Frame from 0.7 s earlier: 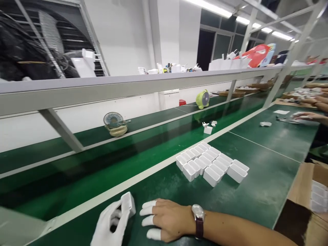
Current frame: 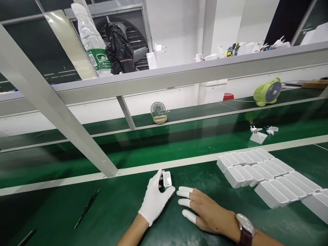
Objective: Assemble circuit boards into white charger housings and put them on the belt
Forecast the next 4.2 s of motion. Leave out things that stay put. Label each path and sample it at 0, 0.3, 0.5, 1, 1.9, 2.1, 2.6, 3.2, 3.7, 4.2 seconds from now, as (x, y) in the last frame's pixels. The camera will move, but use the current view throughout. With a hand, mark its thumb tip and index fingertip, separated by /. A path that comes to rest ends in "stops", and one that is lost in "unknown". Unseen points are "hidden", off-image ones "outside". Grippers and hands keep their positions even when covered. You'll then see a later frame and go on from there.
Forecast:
circuit board with wired white plug cap: (272, 130) (272, 130) (272, 130) (272, 130) (272, 130) (272, 130) (272, 130) (219, 135) (197, 151) (168, 242)
left hand: (169, 187)/(161, 170) (170, 186)/(165, 170) (170, 187)/(166, 171) (172, 192)/(169, 174) (165, 180)/(161, 171) (167, 179)/(161, 170) (156, 174)/(157, 170) (155, 176)/(159, 173) (156, 176)/(161, 174) (159, 178)/(162, 175)
right hand: (186, 213)/(180, 206) (187, 214)/(179, 205) (187, 214)/(178, 203) (187, 214)/(178, 203) (184, 212)/(177, 202) (183, 211)/(177, 200) (218, 140)/(217, 135) (216, 134)/(218, 132) (206, 144)/(201, 143) (194, 232)/(185, 233)

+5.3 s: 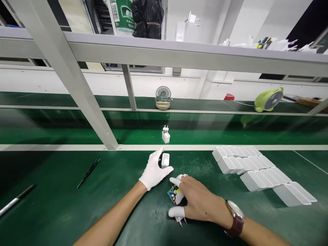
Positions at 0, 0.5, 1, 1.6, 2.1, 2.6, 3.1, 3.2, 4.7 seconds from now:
white charger housing: (166, 161) (167, 162) (167, 162) (168, 164) (173, 172) (174, 175) (175, 175) (175, 174) (180, 175)
circuit board with wired white plug cap: (175, 197) (178, 196) (185, 190) (191, 175) (186, 172) (187, 172) (187, 172) (188, 172) (179, 174)
left hand: (169, 167)/(164, 148) (171, 170)/(165, 151) (172, 170)/(166, 153) (171, 171)/(168, 153) (177, 178)/(178, 161) (178, 180)/(180, 163) (179, 180)/(180, 164) (179, 180)/(180, 164) (181, 180)/(181, 175)
right hand: (174, 210)/(171, 179) (181, 219)/(179, 197) (190, 199)/(180, 183) (194, 183)/(188, 168) (193, 183)/(190, 169) (192, 184)/(186, 170) (191, 183)/(187, 170) (192, 183)/(187, 170) (194, 179)/(188, 169)

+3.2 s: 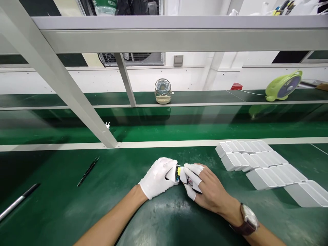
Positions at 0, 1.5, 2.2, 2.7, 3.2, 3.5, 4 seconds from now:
circuit board with wired white plug cap: (182, 175) (173, 176) (174, 169) (172, 171) (173, 168) (176, 164) (176, 164)
left hand: (178, 179)/(178, 164) (179, 180)/(179, 175) (177, 175)/(177, 165) (175, 175)/(175, 163) (176, 177)/(171, 158) (176, 178)/(179, 174) (176, 178)/(179, 176)
right hand: (191, 183)/(184, 170) (193, 180)/(186, 169) (184, 185)/(177, 175) (184, 184)/(181, 174) (185, 182)/(181, 173) (187, 182)/(180, 173) (188, 182)/(180, 173)

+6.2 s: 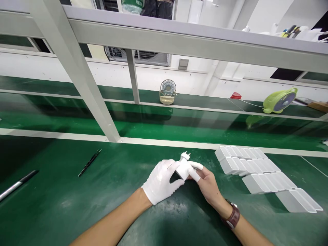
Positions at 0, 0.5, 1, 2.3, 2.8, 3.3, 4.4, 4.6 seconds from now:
white charger housing: (183, 170) (177, 181) hidden (173, 176) (172, 181) (178, 179) (179, 181) (175, 176)
circuit board with wired white plug cap: (185, 159) (180, 195) (179, 184) (174, 187) (172, 191) (181, 189) (187, 183) (185, 176)
left hand: (180, 179)/(182, 167) (184, 190)/(187, 169) unknown
right hand: (190, 171)/(186, 164) (189, 187)/(181, 183) (184, 197)/(184, 177) (192, 204)/(184, 196) (196, 212)/(184, 202) (200, 191)/(198, 181) (191, 184)/(189, 189) (194, 182)/(194, 188)

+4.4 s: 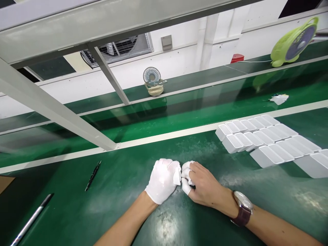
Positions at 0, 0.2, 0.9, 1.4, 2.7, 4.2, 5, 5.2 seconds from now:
white charger housing: (177, 176) (171, 172) (167, 171) (168, 173) (170, 174) (170, 175) (175, 171) (174, 173)
circuit board with wired white plug cap: (183, 177) (180, 170) (177, 170) (177, 172) (177, 174) (176, 175) (171, 171) (170, 167)
left hand: (176, 170)/(175, 175) (174, 168)/(173, 169) (174, 170)/(171, 167) (174, 173)/(170, 175) (175, 175)/(171, 177) (175, 175)/(169, 177) (181, 177)/(179, 170) (177, 175)/(175, 163)
right hand: (188, 178)/(187, 183) (190, 175)/(191, 181) (186, 178)/(181, 159) (189, 181)/(180, 164) (188, 181)/(180, 165) (187, 182)/(180, 167) (189, 174)/(182, 163) (186, 177)/(176, 168)

